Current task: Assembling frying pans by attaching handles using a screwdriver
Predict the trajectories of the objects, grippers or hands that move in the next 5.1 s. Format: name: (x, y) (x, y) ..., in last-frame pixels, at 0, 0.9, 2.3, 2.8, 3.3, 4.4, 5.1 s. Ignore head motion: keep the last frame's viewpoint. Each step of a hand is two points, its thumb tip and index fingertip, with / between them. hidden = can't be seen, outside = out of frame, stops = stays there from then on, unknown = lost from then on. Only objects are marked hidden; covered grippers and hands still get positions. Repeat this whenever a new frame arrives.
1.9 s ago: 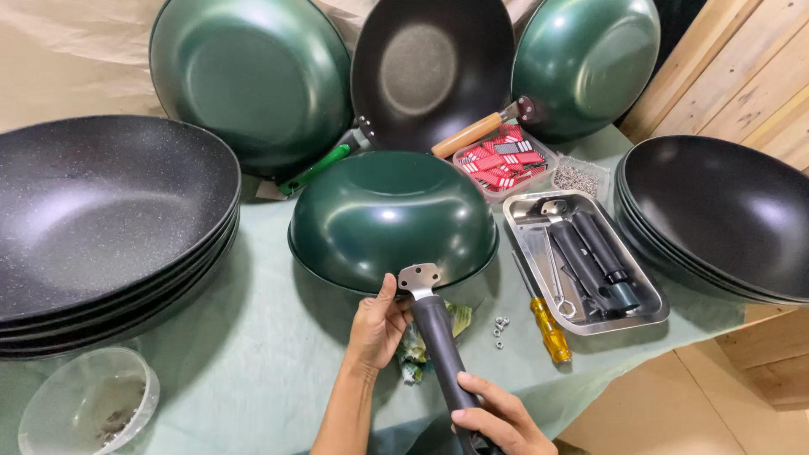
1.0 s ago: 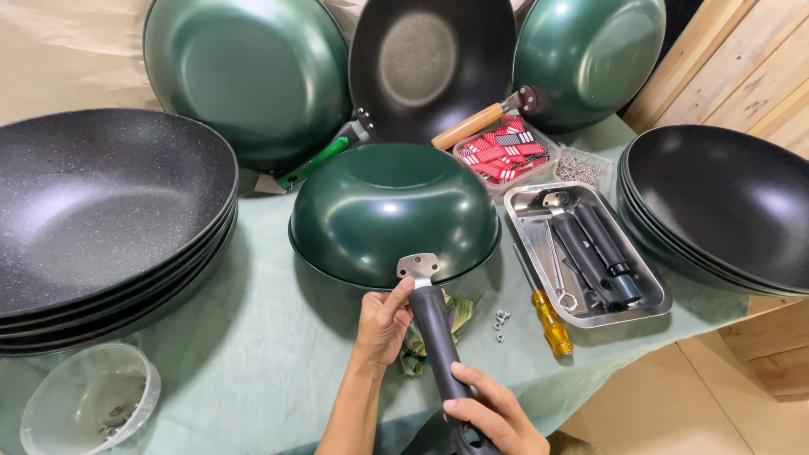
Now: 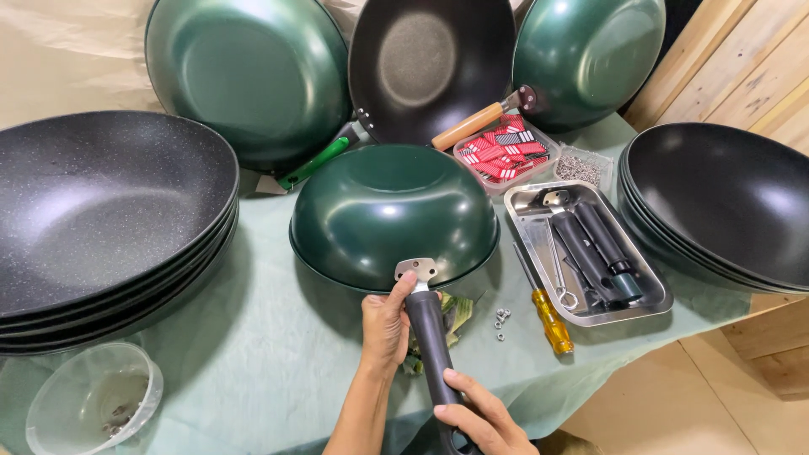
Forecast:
black pan handle with metal bracket: (435, 350) (429, 357) (418, 350) (423, 354) (424, 352) (412, 356) (417, 357)
left hand: (414, 274)/(423, 287) (410, 274)/(415, 298) (400, 268)/(415, 291) (404, 275)/(413, 287) (404, 273)/(411, 281) (396, 278)/(396, 282) (403, 275)/(404, 284)
right hand: (447, 435)/(436, 410) (513, 332)/(503, 321) (419, 261)/(416, 250) (435, 265)/(425, 256) (443, 256)/(426, 249) stops

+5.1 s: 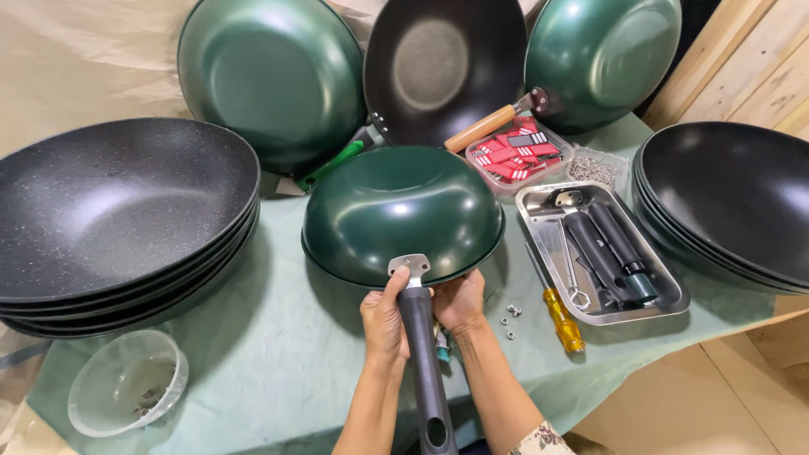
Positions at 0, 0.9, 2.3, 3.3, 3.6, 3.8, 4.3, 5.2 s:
black pan handle with metal bracket: (425, 354) (425, 359) (434, 366) (441, 369) (440, 369) (436, 371) (439, 368) (445, 370)
small metal nut: (504, 321) hidden hidden hidden (427, 298) hidden hidden hidden
left hand: (412, 274)/(413, 282) (408, 281)/(422, 301) (415, 288)/(419, 293) (420, 288)/(423, 289) (421, 290)/(425, 291) (420, 288)/(423, 290) (420, 290)/(423, 295) (411, 283)/(425, 292)
right hand: (456, 257)/(435, 253) (499, 286)/(499, 267) (411, 283)/(404, 282) (432, 282)/(418, 276) (449, 297)/(440, 291) (439, 299)/(424, 298) (438, 302)/(433, 297) (415, 285)/(403, 283)

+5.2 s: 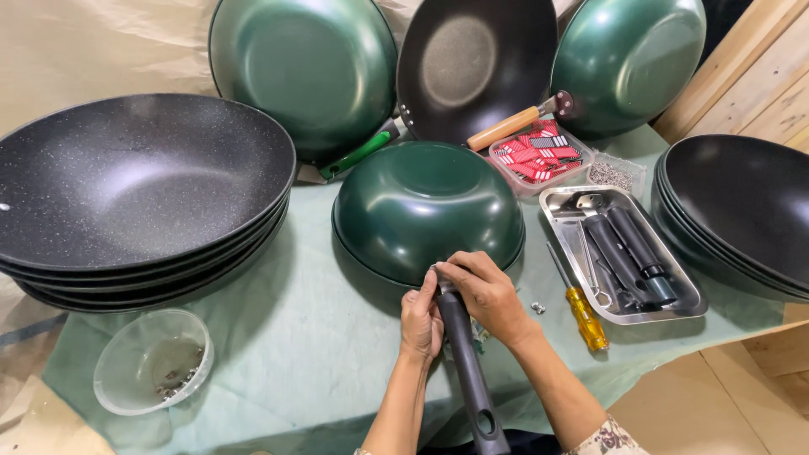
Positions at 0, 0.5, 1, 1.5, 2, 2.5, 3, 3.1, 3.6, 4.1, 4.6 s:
black pan handle with metal bracket: (466, 358) (464, 357) (452, 355) stops
left hand: (434, 272)/(448, 281) (434, 276)/(447, 290) (431, 272)/(442, 293) stops
right hand: (452, 270)/(440, 268) (455, 269)/(442, 267) (452, 267)/(437, 263) (447, 267)/(451, 263) (445, 268)/(447, 267) (446, 267)/(446, 266) (447, 267)/(440, 265) (444, 269)/(443, 268) (444, 269)/(449, 269) (463, 273)/(447, 270) (477, 274)/(450, 272)

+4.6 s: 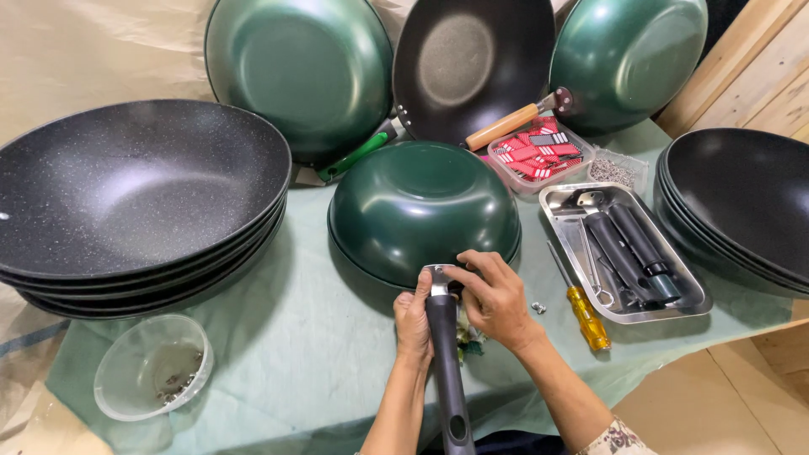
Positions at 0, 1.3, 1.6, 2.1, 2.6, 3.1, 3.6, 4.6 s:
green frying pan: (425, 212) (429, 215) (432, 215) (433, 214) (437, 213) (436, 214) (436, 213) (435, 199)
black pan handle with metal bracket: (447, 359) (447, 362) (446, 361) (442, 358) (445, 357) (446, 358) (446, 357) (440, 322)
small metal nut: (439, 268) hidden hidden hidden hidden (442, 272) (438, 270) (439, 247)
left hand: (429, 276)/(438, 299) (427, 276)/(433, 308) (425, 276)/(440, 292) (423, 275)/(441, 284) (425, 274)/(442, 292) (426, 275)/(447, 303) (422, 275)/(442, 301) (425, 253)/(448, 277)
right hand: (473, 275)/(445, 274) (451, 271)/(443, 273) (444, 268)/(458, 278) (451, 267)/(456, 269) (459, 271)/(449, 265) (529, 281)/(526, 270) (535, 296)/(533, 287) (449, 266)/(459, 249)

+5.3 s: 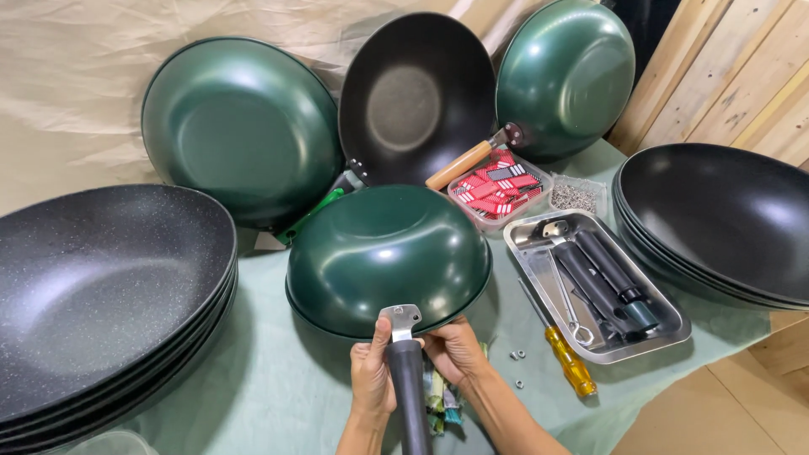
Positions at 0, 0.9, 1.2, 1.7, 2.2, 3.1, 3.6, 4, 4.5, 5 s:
black pan handle with metal bracket: (408, 388) (411, 392) (411, 391) (418, 394) (426, 401) (425, 403) (426, 404) (423, 405) (422, 404) (416, 402)
small metal nut: (513, 355) (513, 355) (513, 355) (513, 355) (513, 355) (513, 355) (424, 325) (422, 323) hidden hidden
right hand: (414, 326)/(421, 308) (417, 328)/(420, 311) (428, 335)/(428, 305) (440, 337)/(436, 316) (441, 336)/(442, 316) (522, 349)/(521, 340) (427, 326)/(427, 317) (417, 326)/(435, 326) (459, 332)/(434, 320) (482, 346)/(461, 335)

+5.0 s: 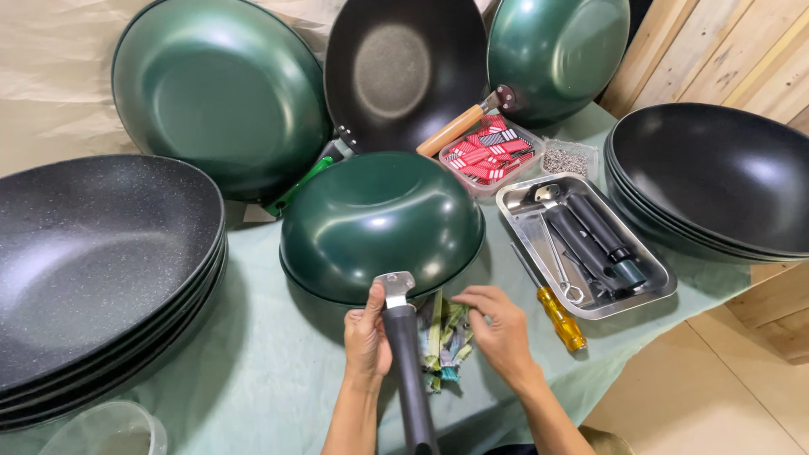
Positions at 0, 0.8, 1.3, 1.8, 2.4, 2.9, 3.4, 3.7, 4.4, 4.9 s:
right hand: (474, 309)/(454, 300) (469, 333)/(467, 321) (450, 313)/(450, 298) (415, 291)/(413, 283) (403, 290)/(420, 288) (401, 290)/(417, 290) (396, 291)/(418, 289) (426, 298)/(407, 286) (452, 304)/(423, 302) (442, 299)/(421, 299)

